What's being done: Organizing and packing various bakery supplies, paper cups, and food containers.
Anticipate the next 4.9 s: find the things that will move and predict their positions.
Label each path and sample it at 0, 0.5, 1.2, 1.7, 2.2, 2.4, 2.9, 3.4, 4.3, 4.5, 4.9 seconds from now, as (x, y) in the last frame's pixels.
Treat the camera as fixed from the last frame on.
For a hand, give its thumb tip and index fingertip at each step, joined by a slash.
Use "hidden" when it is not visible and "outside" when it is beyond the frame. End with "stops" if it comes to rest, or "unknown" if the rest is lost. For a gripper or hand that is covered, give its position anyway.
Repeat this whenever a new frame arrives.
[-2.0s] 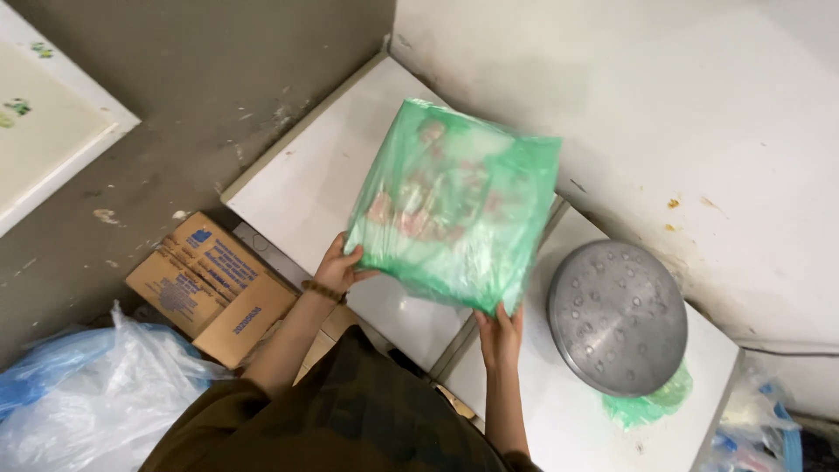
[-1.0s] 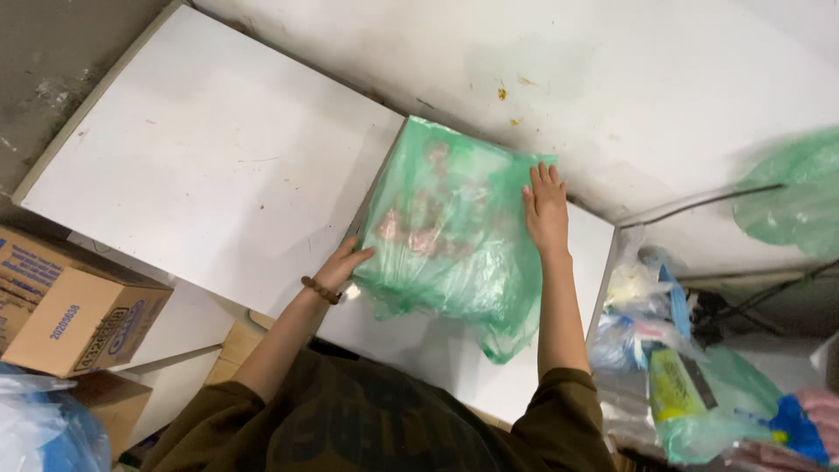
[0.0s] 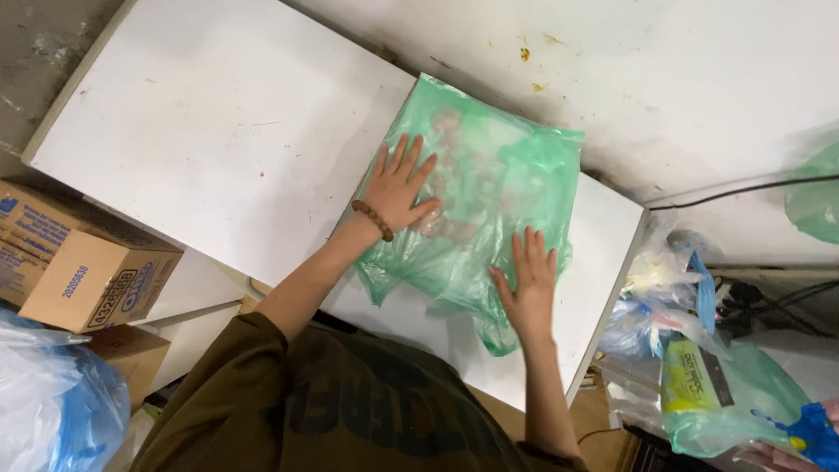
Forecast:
left hand: (439, 207)/(436, 161) (473, 289)/(493, 252) (424, 258)/(407, 196) (392, 294)/(396, 265) (408, 269)/(408, 251) (372, 306)/(372, 288) (334, 402)/(336, 373) outside outside outside outside
right hand: (495, 268)/(516, 235) (490, 278)/(516, 248) (491, 289)/(540, 266) (480, 325)/(487, 310) (483, 344)/(503, 326) (456, 408)/(473, 390) outside outside outside outside outside

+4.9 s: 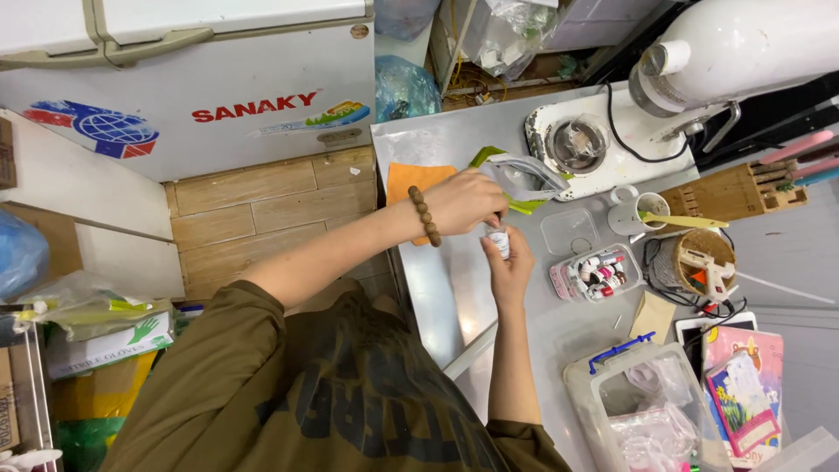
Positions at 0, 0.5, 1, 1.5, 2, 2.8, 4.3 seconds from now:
small white bottle with black cap: (498, 240) (631, 294) (633, 316) (520, 297) (497, 272) hidden hidden
small clear tub of bottles: (602, 274) (602, 274) (580, 275) (455, 265) (463, 269) (450, 261) (463, 274)
left hand: (493, 224)/(495, 214) (545, 272)/(546, 254) (564, 262)/(562, 254) (446, 242)/(450, 232) (460, 258)/(464, 250) (415, 244)/(414, 226) (455, 302)/(478, 253)
right hand: (484, 240)/(493, 235) (610, 281)/(613, 287) (631, 314)/(629, 314) (510, 297)/(524, 289) (485, 274)/(498, 264) (451, 276)/(456, 258) (535, 243)/(551, 216)

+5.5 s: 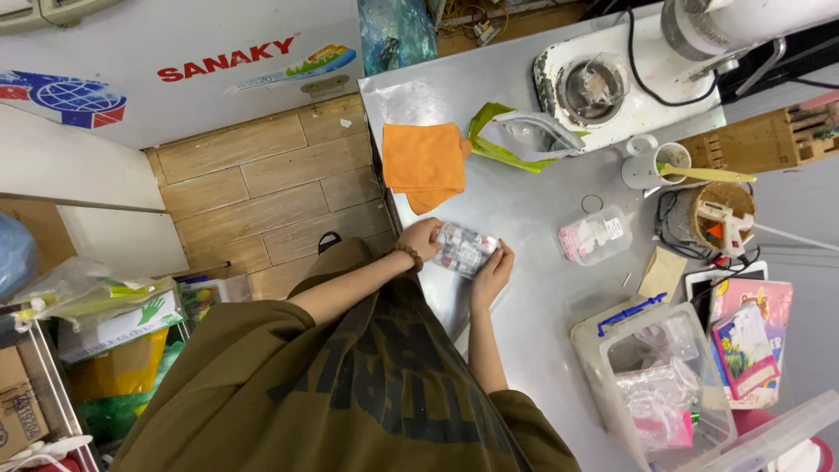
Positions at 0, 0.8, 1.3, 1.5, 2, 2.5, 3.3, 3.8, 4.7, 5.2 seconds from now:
small clear tub of bottles: (464, 250) (460, 258) (627, 338) (641, 336) (615, 335) (634, 313) hidden hidden hidden hidden
small clear plastic lid: (464, 249) (461, 257) (630, 338) (644, 335) hidden hidden hidden hidden hidden hidden
small clear tub of pink and white pieces: (595, 236) (595, 236) (595, 236) (595, 236) (595, 236) (584, 216) (607, 318) (590, 323) (590, 323) hidden
translucent white rolling pin: (463, 338) (463, 338) (463, 338) (463, 338) (463, 338) (463, 338) (492, 300) hidden hidden hidden
clear storage box with blue latches: (652, 387) (652, 387) (652, 387) (652, 387) (652, 387) (652, 387) (652, 387) (652, 387) (655, 364) (633, 360)
large clear storage box lid: (773, 435) (773, 435) (773, 435) (773, 435) (773, 435) (773, 435) (773, 435) (773, 435) (773, 435) (651, 359)
left hand: (442, 245)/(442, 229) (433, 283)/(471, 230) (586, 335)/(604, 310) (581, 360)/(605, 339) (551, 343)/(582, 338) (522, 338)/(565, 331) (491, 317)/(493, 296) (664, 339)/(683, 347) (588, 307)/(581, 274) (589, 298)/(587, 282)
right hand: (498, 250)/(499, 238) (487, 255)/(490, 244) (657, 360)/(656, 343) (664, 355)/(656, 345) (621, 333)/(641, 328) (558, 242)/(605, 186) (576, 339)/(620, 296) (696, 469)/outside (684, 403)/(731, 433) (659, 413)/(643, 433)

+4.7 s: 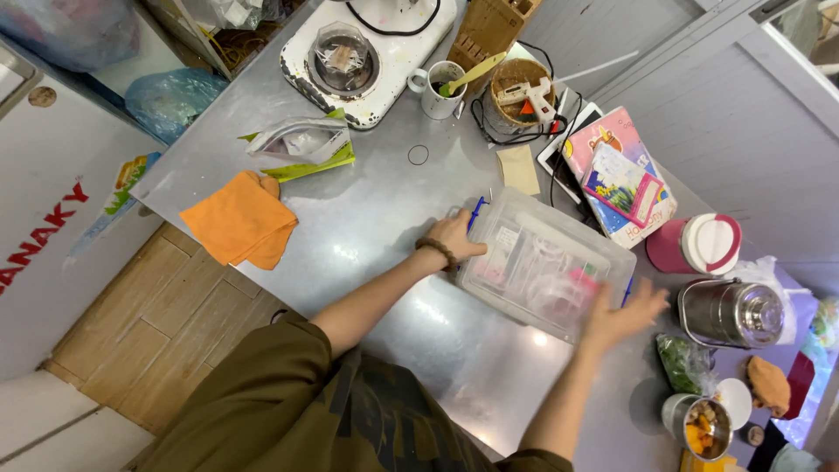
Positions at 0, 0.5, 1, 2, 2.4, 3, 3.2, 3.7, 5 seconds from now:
clear storage box with blue latches: (540, 273) (532, 276) (482, 262) (467, 262) stops
large clear storage box lid: (548, 262) (538, 269) (489, 254) (467, 258) stops
green and white zip pouch: (300, 146) (300, 146) (325, 131) (351, 257) (364, 280) (410, 303) (399, 308) (409, 302) (478, 246)
left hand: (485, 248)/(467, 221) (480, 240)/(474, 226) (297, 115)/(300, 87) (385, 229)/(375, 203) (379, 247)/(374, 230) (337, 310)/(311, 302) (345, 324)/(331, 304) (382, 307)/(364, 298) (430, 268)/(447, 218)
right hand: (602, 280)/(649, 281) (599, 295)/(601, 317) (550, 280)/(566, 288) (415, 210)/(415, 216) (403, 227)/(410, 232) (480, 268)/(480, 272) (460, 279)/(463, 284) (421, 284)/(427, 284) (487, 273)/(497, 266)

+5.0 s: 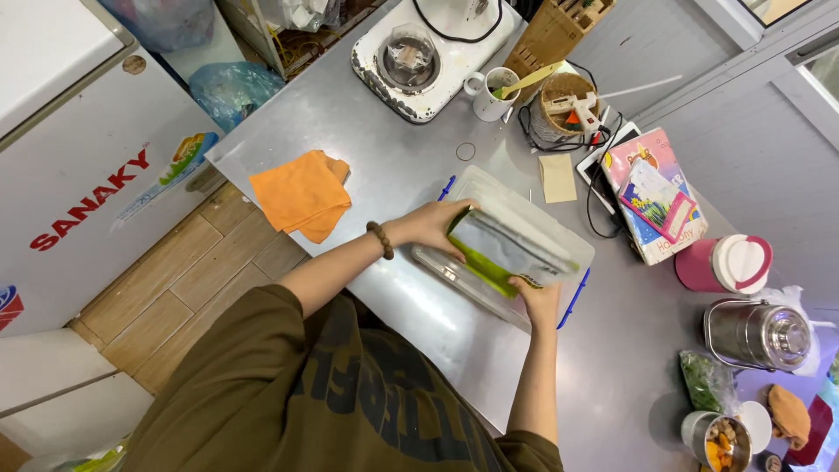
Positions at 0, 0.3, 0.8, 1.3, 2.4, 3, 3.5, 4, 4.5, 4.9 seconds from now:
clear storage box with blue latches: (505, 252) (505, 252) (485, 266) (278, 312) outside outside outside outside outside outside
large clear storage box lid: (511, 246) (511, 246) (486, 264) (271, 315) outside outside outside outside outside outside
green and white zip pouch: (505, 252) (504, 243) (496, 244) (313, 264) outside outside outside outside hidden hidden
left hand: (463, 263)/(482, 218) (478, 240)/(458, 200) (424, 233)/(402, 222) (268, 342)/(214, 346) outside outside outside outside outside outside
right hand: (512, 277)/(521, 272) (550, 263)/(574, 259) (553, 276)/(552, 287) (375, 221)/(382, 219) outside outside outside outside outside outside

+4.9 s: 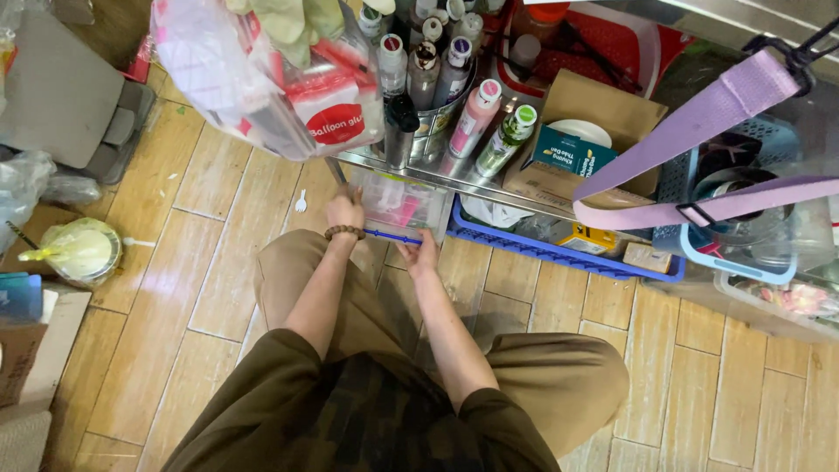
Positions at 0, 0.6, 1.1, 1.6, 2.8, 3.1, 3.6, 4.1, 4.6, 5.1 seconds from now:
clear storage box with blue latches: (400, 207) (400, 217) (409, 263) (409, 263) hidden hidden hidden hidden hidden hidden
large clear storage box lid: (400, 205) (400, 215) (410, 260) (410, 260) hidden hidden hidden hidden hidden hidden
left hand: (359, 187)/(349, 184) (370, 200)/(363, 196) (359, 359)/(353, 323) (402, 435)/(396, 435) outside outside outside outside outside outside
right hand: (420, 229)/(415, 229) (426, 226)/(423, 227) (600, 464)/(624, 443) outside/(531, 468) outside outside outside outside outside outside

